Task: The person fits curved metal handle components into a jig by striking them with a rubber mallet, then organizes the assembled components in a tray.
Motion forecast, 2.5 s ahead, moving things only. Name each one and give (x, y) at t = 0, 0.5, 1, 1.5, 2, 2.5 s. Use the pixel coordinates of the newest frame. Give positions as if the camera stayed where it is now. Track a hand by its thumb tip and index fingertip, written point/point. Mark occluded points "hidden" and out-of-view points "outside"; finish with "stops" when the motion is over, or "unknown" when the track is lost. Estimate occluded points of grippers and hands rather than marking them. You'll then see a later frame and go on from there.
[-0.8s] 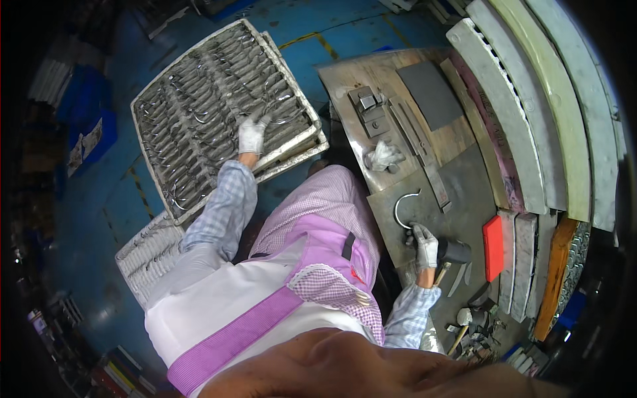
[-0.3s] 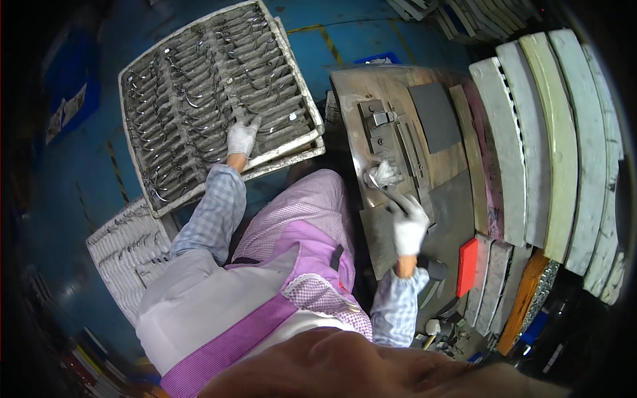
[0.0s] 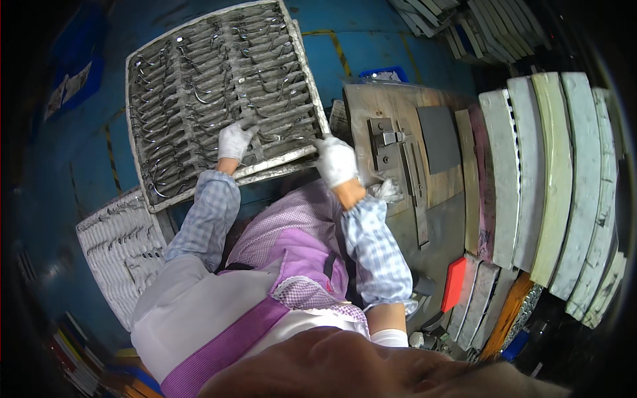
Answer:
curved metal handle: (265, 101) (265, 101) (264, 89) (263, 77) (276, 72) (275, 69)
left hand: (258, 126)/(252, 120) (252, 115)/(251, 113) (276, 105)/(267, 98) (286, 82)/(276, 70) (301, 75)/(297, 69) (287, 70)/(275, 66)
right hand: (324, 154)/(318, 148) (323, 159)/(318, 145) (340, 209)/(337, 200) (390, 244)/(392, 236) stops

